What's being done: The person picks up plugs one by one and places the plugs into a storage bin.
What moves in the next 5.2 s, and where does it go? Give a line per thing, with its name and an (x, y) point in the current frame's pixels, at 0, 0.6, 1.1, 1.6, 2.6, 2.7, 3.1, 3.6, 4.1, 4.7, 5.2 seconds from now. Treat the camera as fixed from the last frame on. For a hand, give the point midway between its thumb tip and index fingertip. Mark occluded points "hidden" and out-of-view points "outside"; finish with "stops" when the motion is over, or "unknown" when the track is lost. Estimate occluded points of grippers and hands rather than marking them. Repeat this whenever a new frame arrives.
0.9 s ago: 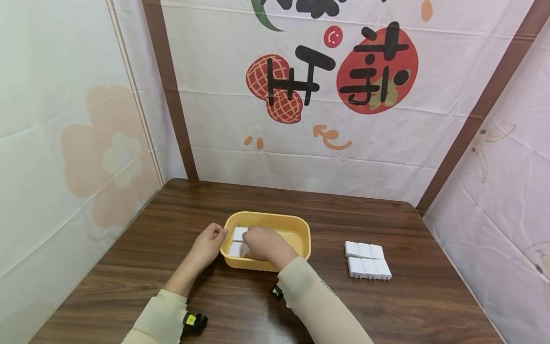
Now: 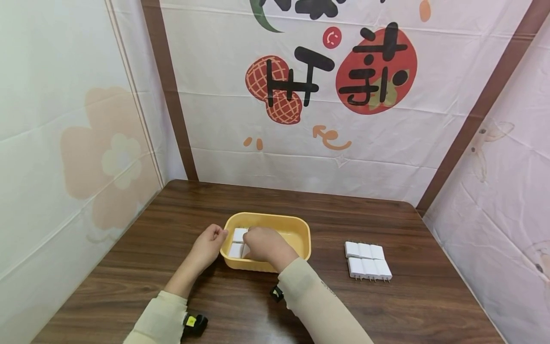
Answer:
right hand: (236, 251) (238, 251) (247, 251) (257, 250) (280, 247) (283, 246) (292, 244) (301, 244) (314, 243) (326, 243) (333, 247)

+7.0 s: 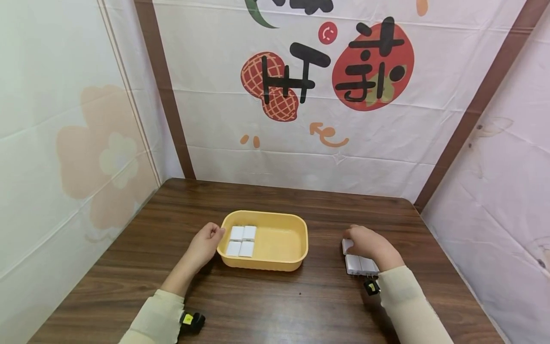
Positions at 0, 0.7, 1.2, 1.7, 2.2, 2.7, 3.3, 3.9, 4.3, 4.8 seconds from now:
white plug: (347, 246) (346, 245) (341, 242) (333, 240) (325, 234) (319, 230) (311, 229) (299, 227) (290, 227) (282, 227)
right hand: (334, 246) (331, 245) (326, 241) (320, 239) (312, 233) (306, 230) (298, 229) (288, 229) (279, 229) (271, 230)

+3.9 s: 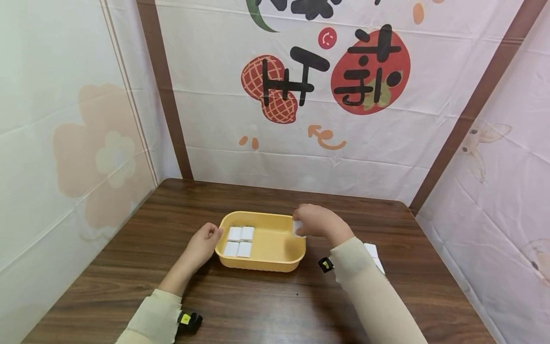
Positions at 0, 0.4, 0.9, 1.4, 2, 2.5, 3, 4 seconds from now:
white plug: (298, 227) (290, 227) (282, 227) (275, 230) (266, 231) (260, 234) stops
right hand: (287, 230) (278, 230) (270, 230) (265, 231) (256, 233) (250, 233) stops

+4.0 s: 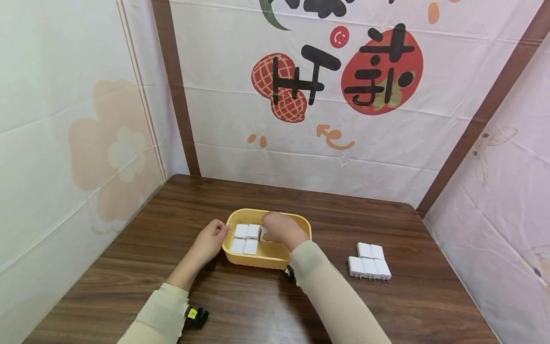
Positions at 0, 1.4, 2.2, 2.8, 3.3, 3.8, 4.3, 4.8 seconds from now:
right hand: (255, 234) (256, 230) (265, 235) (276, 244) (284, 251) (295, 255) (308, 258) (321, 258)

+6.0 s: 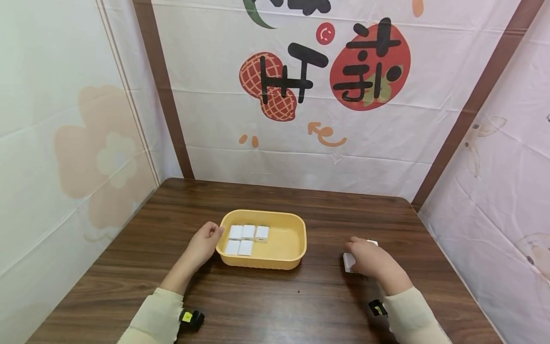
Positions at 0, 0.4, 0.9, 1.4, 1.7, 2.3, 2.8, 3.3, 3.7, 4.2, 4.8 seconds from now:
white plug: (349, 262) (349, 262) (347, 262) (344, 258) (340, 254) (329, 245) (316, 236) (301, 235) (293, 236) (284, 239) (275, 243)
right hand: (337, 259) (336, 261) (334, 261) (330, 256) (327, 253) (317, 243) (303, 236) (289, 235) (282, 237) (272, 240) (264, 244)

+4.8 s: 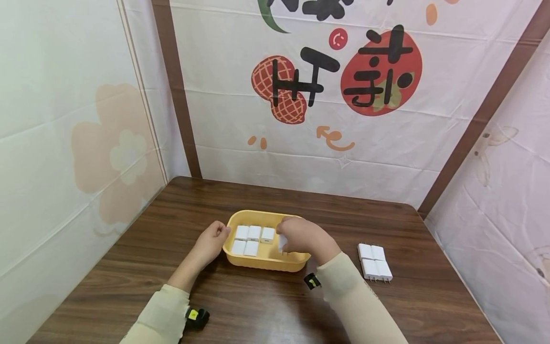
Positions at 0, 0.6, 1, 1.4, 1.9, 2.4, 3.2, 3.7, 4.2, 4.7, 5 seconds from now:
white plug: (284, 244) (277, 245) (272, 247) (270, 248) (266, 249) stops
right hand: (271, 244) (263, 245) (261, 248) (258, 249) (255, 251) (254, 250) (253, 250) (252, 249) (252, 251) (256, 248) (259, 246)

